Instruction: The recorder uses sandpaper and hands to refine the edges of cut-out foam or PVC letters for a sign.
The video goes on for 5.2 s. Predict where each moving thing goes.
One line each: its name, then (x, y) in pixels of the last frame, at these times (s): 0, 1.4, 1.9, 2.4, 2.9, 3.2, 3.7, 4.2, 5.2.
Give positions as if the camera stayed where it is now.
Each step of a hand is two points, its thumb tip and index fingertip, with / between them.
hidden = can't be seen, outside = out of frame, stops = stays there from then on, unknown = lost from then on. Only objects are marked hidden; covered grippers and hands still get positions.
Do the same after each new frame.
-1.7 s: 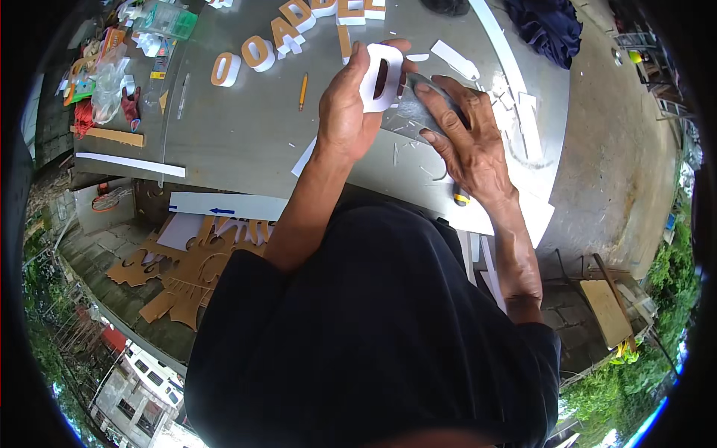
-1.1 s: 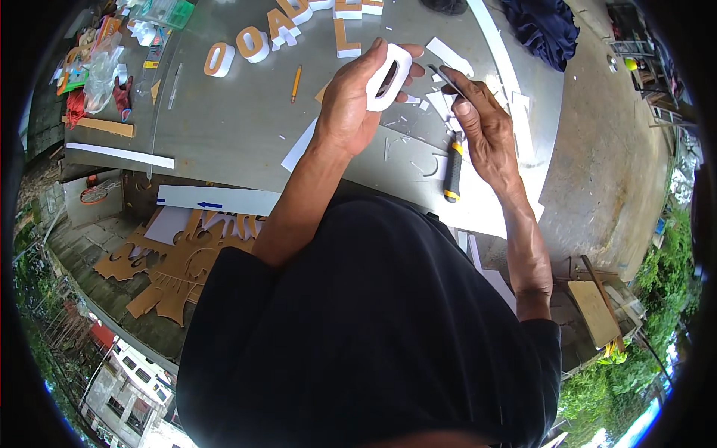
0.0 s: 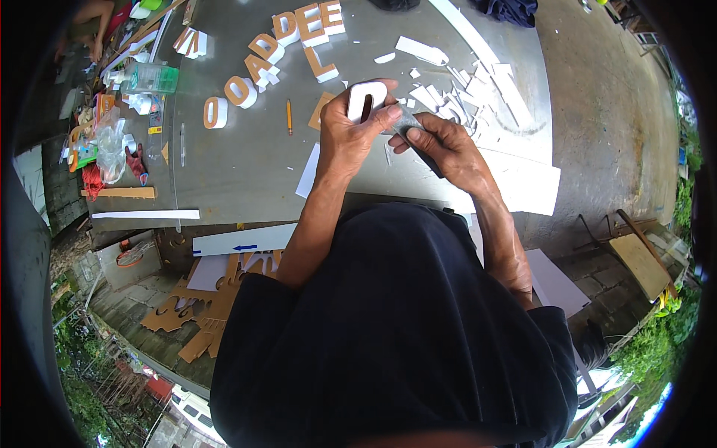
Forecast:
white foam letter D: (366, 102) (380, 100) (409, 98) (393, 109) (402, 105) (402, 100) (402, 102) (409, 99) (366, 103)
dark folded sandpaper: (412, 137) (383, 125) (399, 146) (414, 166) (394, 135) (392, 126) (394, 127) (389, 126) (380, 123)
left hand: (398, 110)/(390, 87) (352, 81)/(394, 82) (398, 90)/(384, 76) (394, 95)/(387, 88) (398, 99)/(386, 87) (395, 89)/(392, 82) (398, 92)/(397, 82) (403, 94)/(409, 99) (330, 81)/(373, 72)
right hand: (410, 131)/(403, 135) (386, 114)/(397, 108) (396, 121)/(399, 130) (392, 133)/(397, 149) (397, 125)/(406, 134) (399, 114)/(404, 122) (402, 116)/(407, 126) (404, 118)/(407, 126) (376, 128)/(382, 111)

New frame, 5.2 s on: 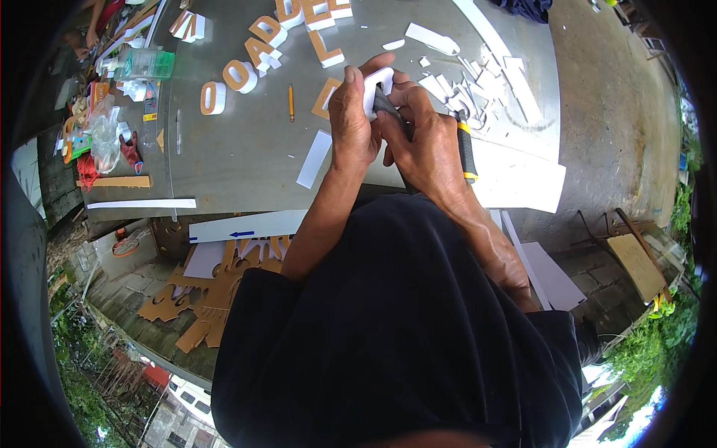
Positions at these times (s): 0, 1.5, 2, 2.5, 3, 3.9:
white foam letter D: (378, 92) (368, 103) (358, 99) (340, 93) (368, 104) (376, 108)
dark folded sandpaper: (392, 114) (387, 142) (403, 155) (400, 144) (392, 122) (392, 140)
left hand: (341, 67)/(385, 60) (346, 78)/(368, 58) (311, 87)/(364, 49) (294, 74)/(350, 54) (332, 81)/(360, 56) (353, 88)/(349, 55)
right hand: (388, 119)/(395, 101) (394, 146)/(383, 126) (407, 144)/(401, 122) (393, 143)/(404, 121) (388, 125)/(396, 119) (375, 134)/(383, 129)

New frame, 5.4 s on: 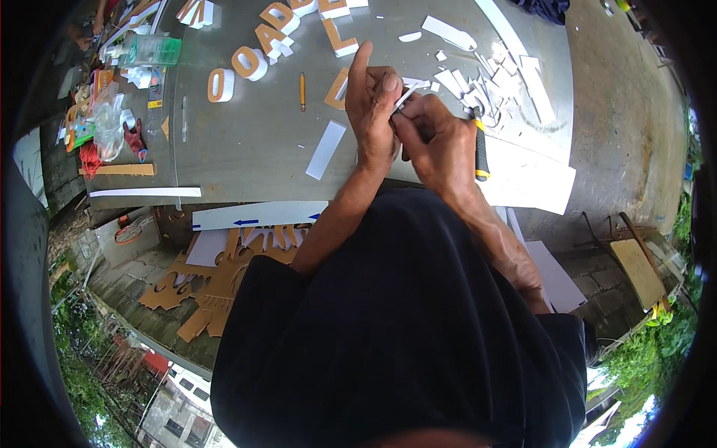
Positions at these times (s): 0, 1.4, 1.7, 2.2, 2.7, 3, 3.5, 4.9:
white foam letter D: (404, 96) (375, 88) (377, 91) (405, 78) (371, 75) (374, 79) (393, 91) (382, 94)
dark folded sandpaper: (401, 121) (402, 113) (419, 100) (445, 109) (444, 128) (420, 112) (404, 109) (388, 107)
left hand: (396, 84)/(374, 47) (341, 61)/(366, 42) (335, 60)/(380, 54) (329, 71)/(388, 43) (301, 66)/(395, 54) (325, 59)/(398, 55) (343, 61)/(402, 62) (334, 61)/(386, 45)
right hand: (406, 115)/(411, 110) (408, 118)/(418, 116) (424, 103)/(434, 88) (440, 77)/(431, 89) (439, 114)/(436, 114) (416, 118)/(422, 107) (401, 109)/(404, 101) (393, 122)/(400, 121)

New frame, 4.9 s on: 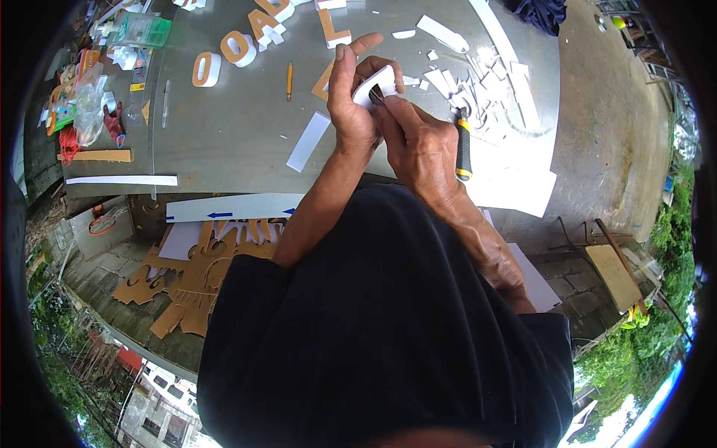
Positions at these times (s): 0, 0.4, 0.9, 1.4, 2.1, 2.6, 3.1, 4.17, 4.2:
white foam letter D: (375, 88) (380, 93) (381, 95) (382, 99) (378, 91) (385, 90) (396, 108) (385, 101) (385, 99)
dark folded sandpaper: (381, 102) (385, 108) (390, 110) (392, 114) (400, 120) (391, 116) (390, 113) (389, 107) (386, 107)
left hand: (331, 51)/(383, 41) (340, 53)/(383, 48) (343, 53)/(387, 46) (342, 55)/(388, 44) (344, 54)/(379, 46) (358, 54)/(379, 47) (367, 67)/(382, 42) (354, 63)/(381, 46) (356, 62)/(382, 45)
right hand: (384, 117)/(392, 116) (390, 119)/(396, 117) (394, 122)/(398, 116) (389, 121)/(394, 117) (408, 132)/(416, 133) (401, 132)/(405, 132) (393, 130)/(402, 128) (388, 122)/(394, 122) (388, 120)/(394, 121)

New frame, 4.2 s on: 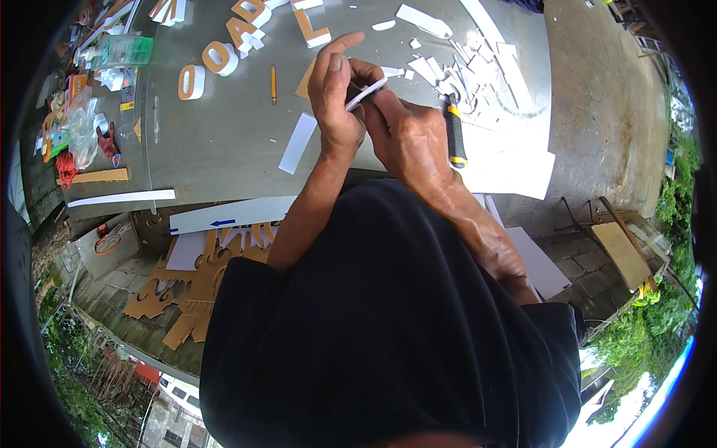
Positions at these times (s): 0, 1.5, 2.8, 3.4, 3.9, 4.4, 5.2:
white foam letter D: (366, 93) (399, 97) (365, 97) (349, 76) (345, 80) (316, 67) (370, 85)
dark folded sandpaper: (369, 101) (441, 93) (385, 92) (422, 108) (392, 106) (396, 129) (401, 97)
left hand: (331, 59)/(358, 39) (378, 88)/(382, 61) (365, 64)/(360, 63) (333, 49)/(334, 45) (334, 47)/(337, 52) (290, 37)/(303, 35) (349, 46)/(353, 30)
right hand: (371, 113)/(378, 114) (420, 91)/(430, 85) (405, 123)/(392, 87) (432, 107)/(426, 74) (420, 138)/(396, 99) (402, 128)/(391, 93) (396, 96)/(403, 64)

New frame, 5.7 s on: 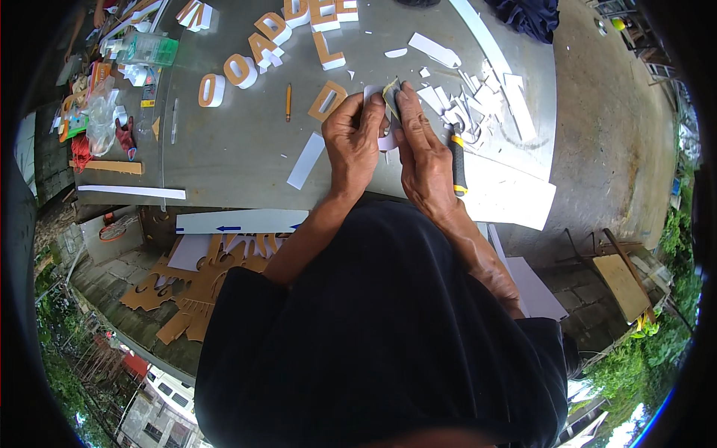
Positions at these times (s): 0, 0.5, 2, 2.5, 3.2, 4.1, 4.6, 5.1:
white foam letter D: (380, 116) (359, 102) (365, 126) (369, 109) (370, 108) (369, 108) (351, 105) (371, 108)
dark folded sandpaper: (392, 105) (422, 129) (400, 128) (394, 132) (399, 130) (395, 125) (419, 141) (395, 127)
left hand: (379, 97)/(385, 107) (350, 81)/(360, 95) (377, 115)/(370, 119) (371, 102)/(369, 92) (379, 101)/(377, 99) (380, 100)/(378, 101) (359, 96)/(357, 96) (380, 100)/(378, 102)
right hand: (401, 134)/(399, 94) (430, 126)/(429, 91) (402, 124)/(401, 105) (398, 121)/(407, 103) (408, 119)/(403, 87) (404, 132)/(399, 95) (431, 140)/(426, 107) (408, 137)/(412, 96)

